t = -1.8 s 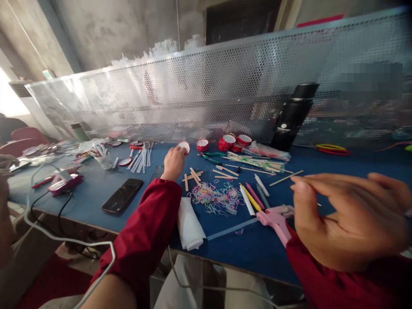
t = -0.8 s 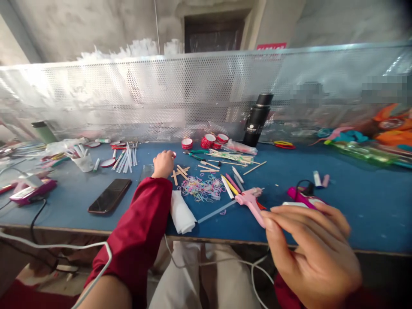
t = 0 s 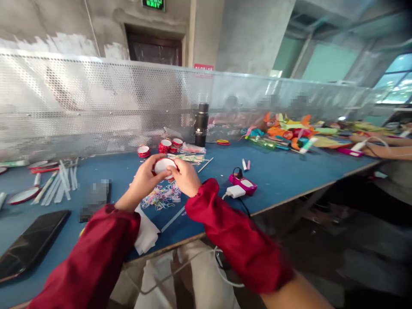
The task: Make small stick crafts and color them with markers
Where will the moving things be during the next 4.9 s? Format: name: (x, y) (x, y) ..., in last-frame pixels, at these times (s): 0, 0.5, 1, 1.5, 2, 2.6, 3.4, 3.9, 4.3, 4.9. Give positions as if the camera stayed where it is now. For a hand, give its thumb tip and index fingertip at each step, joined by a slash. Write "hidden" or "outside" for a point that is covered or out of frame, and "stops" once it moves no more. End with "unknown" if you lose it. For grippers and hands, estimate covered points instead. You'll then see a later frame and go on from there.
white paper disc with red rim: (165, 167) (154, 166) (145, 165) (147, 169) (147, 170) (145, 168) (149, 168) (155, 173) stops
left hand: (172, 170)/(167, 158) (143, 159)/(147, 165) (139, 161)/(143, 155) (144, 163)/(151, 159) (142, 170)/(151, 166) (140, 166)/(150, 163) (150, 164)/(153, 165) (162, 169)/(159, 170) (159, 168)/(155, 170) (163, 173)/(158, 173)
right hand: (168, 165)/(169, 169) (170, 171)/(171, 174) (155, 195)/(152, 192) (151, 205)/(147, 185) (165, 182)/(158, 181) (164, 180)/(161, 183) (159, 172)/(157, 172) (161, 166)/(160, 166) stops

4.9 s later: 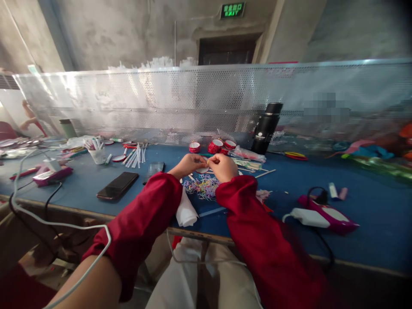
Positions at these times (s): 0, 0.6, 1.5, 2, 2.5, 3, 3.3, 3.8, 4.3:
white paper disc with red rim: (202, 166) (201, 163) (199, 157) (200, 162) (201, 163) (200, 166) (200, 160) (191, 153) (193, 156)
left hand: (213, 167)/(206, 166) (202, 163)/(202, 164) (201, 163)/(199, 146) (201, 159)/(199, 155) (200, 159)/(198, 157) (203, 162)/(201, 161) (206, 155)/(202, 155) (193, 147)/(192, 147) (196, 147)/(195, 150)
right hand: (209, 161)/(208, 162) (206, 162)/(206, 163) (195, 168)/(206, 146) (196, 170)/(203, 154) (195, 170)/(202, 156) (195, 174)/(201, 160) (194, 168)/(201, 159) (197, 164)/(198, 165) (200, 161)/(201, 156)

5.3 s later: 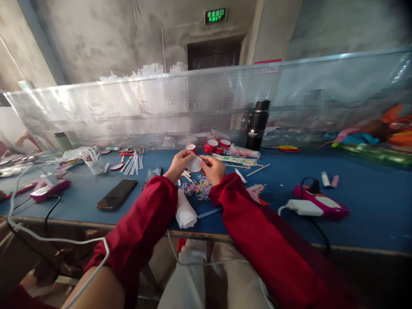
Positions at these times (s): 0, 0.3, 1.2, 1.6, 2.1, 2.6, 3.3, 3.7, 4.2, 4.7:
left hand: (198, 154)/(193, 156) (199, 155)/(196, 156) (191, 158)/(196, 156) (203, 163)/(203, 164) (200, 164)/(197, 165) (200, 164)/(197, 162) (197, 167)/(199, 156) (197, 167)/(200, 156) (197, 166)/(200, 156) (202, 162)/(200, 154)
right hand: (199, 160)/(197, 157) (200, 159)/(199, 156) (199, 183)/(201, 182) (204, 161)/(205, 163) (201, 162)/(203, 164) (198, 161)/(195, 148) (193, 176)/(198, 157) (193, 177)/(199, 159) (193, 176)/(199, 159) (193, 174)/(199, 157)

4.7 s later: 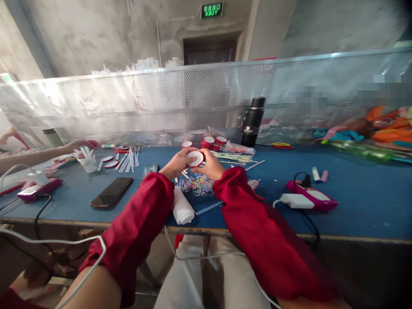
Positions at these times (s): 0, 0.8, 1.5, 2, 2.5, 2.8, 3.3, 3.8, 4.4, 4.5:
left hand: (198, 158)/(197, 151) (190, 150)/(190, 147) (189, 162)/(192, 160) (188, 161)/(191, 157) (188, 160)/(191, 158) (185, 158)/(189, 155) (199, 160)/(197, 162) (192, 161)/(190, 163) (198, 162)/(193, 164) (199, 162)/(193, 164)
right hand: (190, 170)/(195, 154) (202, 171)/(201, 170) (200, 165)/(200, 166) (201, 170)/(200, 169) (187, 185)/(185, 184) (190, 168)/(189, 169) (197, 160)/(198, 161) (200, 163)/(200, 162) (198, 161)/(197, 162) (199, 160)/(198, 161)

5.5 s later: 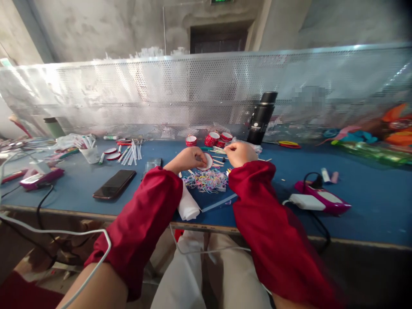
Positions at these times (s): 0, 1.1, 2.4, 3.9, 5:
left hand: (205, 166)/(205, 164) (198, 160)/(196, 150) (204, 156)/(204, 158) (202, 157)/(199, 161) (201, 156)/(197, 147)
right hand: (226, 149)/(225, 151) (228, 169)/(225, 170) (209, 153)/(210, 156) (206, 155)/(208, 158) (201, 167)/(207, 141)

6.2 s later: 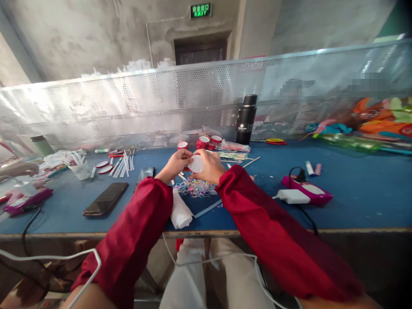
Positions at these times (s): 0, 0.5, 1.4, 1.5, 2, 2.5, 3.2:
white paper disc with red rim: (196, 164) (196, 164) (197, 163) (197, 164) (197, 159) (188, 152) (195, 162)
left hand: (194, 161)/(192, 157) (194, 159)/(191, 156) (197, 160)/(190, 156) (196, 162)/(190, 157) (196, 157)/(193, 150) (188, 152)/(185, 145) (192, 163)/(195, 156)
right hand: (189, 176)/(193, 155) (190, 176)/(194, 155) (188, 176)/(195, 147) (188, 178)/(194, 147) (187, 172)/(195, 149) (199, 153)/(201, 155) (199, 157)/(200, 159)

